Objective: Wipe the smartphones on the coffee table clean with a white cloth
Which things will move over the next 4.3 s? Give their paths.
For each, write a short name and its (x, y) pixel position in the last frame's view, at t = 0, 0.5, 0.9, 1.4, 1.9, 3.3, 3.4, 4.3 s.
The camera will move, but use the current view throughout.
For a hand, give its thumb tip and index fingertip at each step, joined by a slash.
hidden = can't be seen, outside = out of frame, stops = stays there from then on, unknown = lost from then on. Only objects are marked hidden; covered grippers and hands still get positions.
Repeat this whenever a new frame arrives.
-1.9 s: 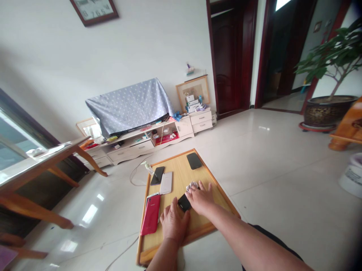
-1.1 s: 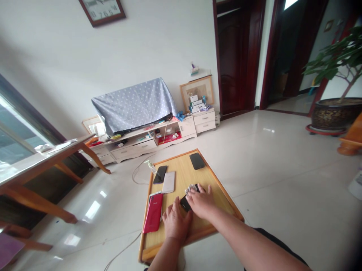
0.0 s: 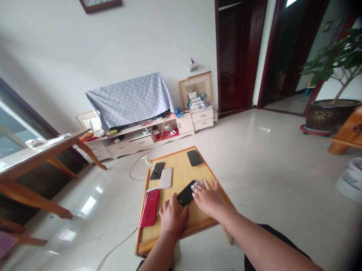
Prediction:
small white cloth: (197, 185) (191, 188) (181, 196) (189, 181) (193, 183) (193, 188) stops
right hand: (193, 194)/(192, 189) (187, 198)/(186, 196) (180, 204)/(178, 204) (186, 187)/(185, 184) (190, 193)/(188, 187) (198, 192)/(191, 187) (195, 189)/(190, 187) (189, 187)/(195, 192)

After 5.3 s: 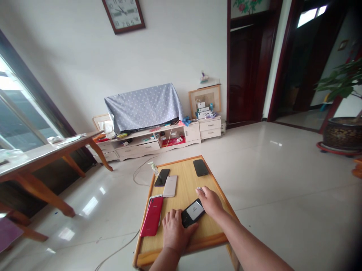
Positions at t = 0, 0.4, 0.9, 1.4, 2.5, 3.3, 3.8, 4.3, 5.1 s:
small white cloth: (199, 190) (198, 194) (192, 204) (195, 197) (189, 206) (195, 198) (193, 198) (193, 198) (193, 205)
black smartphone with white label: (193, 212) (192, 211) (191, 213) (190, 210) (193, 204) (190, 206) (189, 207) (190, 207) (193, 206)
left hand: (194, 225)/(184, 214) (195, 222)/(183, 210) (190, 222)/(183, 211) (188, 222)/(183, 209) (184, 219)/(182, 209) (188, 220)/(181, 209) stops
right hand: (198, 190)/(201, 197) (198, 192)/(200, 200) (198, 199)/(197, 196) (201, 198)/(199, 198) (185, 216)/(183, 211) (191, 202)/(192, 195) (189, 201)/(189, 196) (190, 199)/(191, 194) (192, 211)/(191, 211)

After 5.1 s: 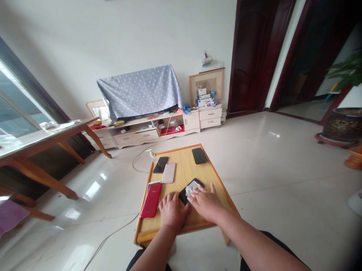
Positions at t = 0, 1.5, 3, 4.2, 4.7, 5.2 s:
small white cloth: (191, 190) (191, 194) (186, 190) (198, 182) (192, 182) (194, 185)
right hand: (190, 196)/(188, 196) (188, 198)/(186, 201) (183, 197)/(183, 193) (194, 190)/(195, 186) (187, 191)/(186, 186) (190, 195)/(189, 191)

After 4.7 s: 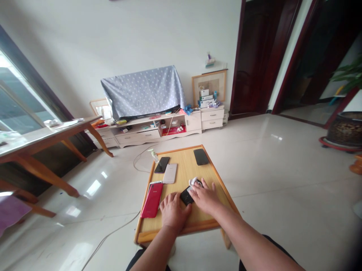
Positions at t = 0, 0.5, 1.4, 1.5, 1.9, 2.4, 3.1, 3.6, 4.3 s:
small white cloth: (194, 183) (196, 186) (194, 184) (186, 191) (194, 182) (196, 185) (199, 192) (202, 188) hidden
black smartphone with white label: (190, 193) (190, 192) (190, 193) (192, 190) (189, 193) (190, 193) (193, 192) (192, 190) (191, 185)
left hand: (188, 204)/(182, 195) (188, 204)/(181, 195) (187, 205)/(181, 195) (185, 203)/(182, 195) (187, 204)/(181, 194) (188, 204)/(181, 195) (188, 204)/(181, 194) (188, 203)/(180, 194) (185, 181)/(183, 185)
right hand: (189, 192)/(188, 187) (192, 196)/(191, 192) (190, 190)/(190, 184) (184, 197)/(183, 190) (189, 189)/(190, 183) (192, 193)/(192, 187) (198, 199)/(199, 191) (208, 193)/(201, 187) unknown

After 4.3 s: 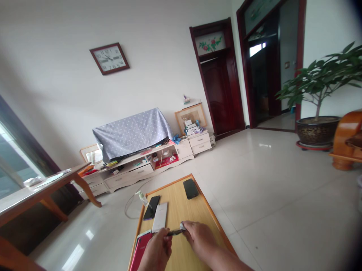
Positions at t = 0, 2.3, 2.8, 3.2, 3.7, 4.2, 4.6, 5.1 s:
small white cloth: hidden (198, 206) (198, 205) (198, 205) (195, 213) (176, 233) (177, 238) (178, 236)
black smartphone with white label: (175, 232) (190, 185) (190, 187) stops
left hand: (168, 228)/(167, 233) (186, 187)/(186, 189) unknown

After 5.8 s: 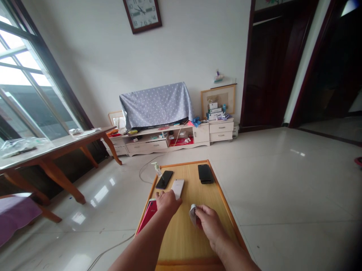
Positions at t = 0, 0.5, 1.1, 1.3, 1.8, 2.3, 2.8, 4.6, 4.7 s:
small white cloth: (193, 214) (199, 211) (196, 215) (185, 222) (191, 219) (189, 222) (187, 227) (192, 214) (191, 215)
pale pink smartphone: (177, 189) (187, 209) (188, 218) (191, 217) (188, 219) (186, 220) (187, 220) hidden (187, 218)
left hand: (180, 200)/(174, 198) (184, 226)/(180, 212) (181, 237)/(175, 220) (179, 239)/(175, 223) (174, 245)/(171, 229) (172, 249)/(171, 234) (172, 251)/(171, 235) unknown
right hand: (195, 208)/(194, 213) (200, 207)/(200, 209) (201, 216)/(196, 213) (187, 230)/(184, 220) (194, 230)/(191, 217) (187, 231)/(188, 219) (192, 232)/(188, 231) (190, 229)/(186, 217) (189, 229)/(186, 218)

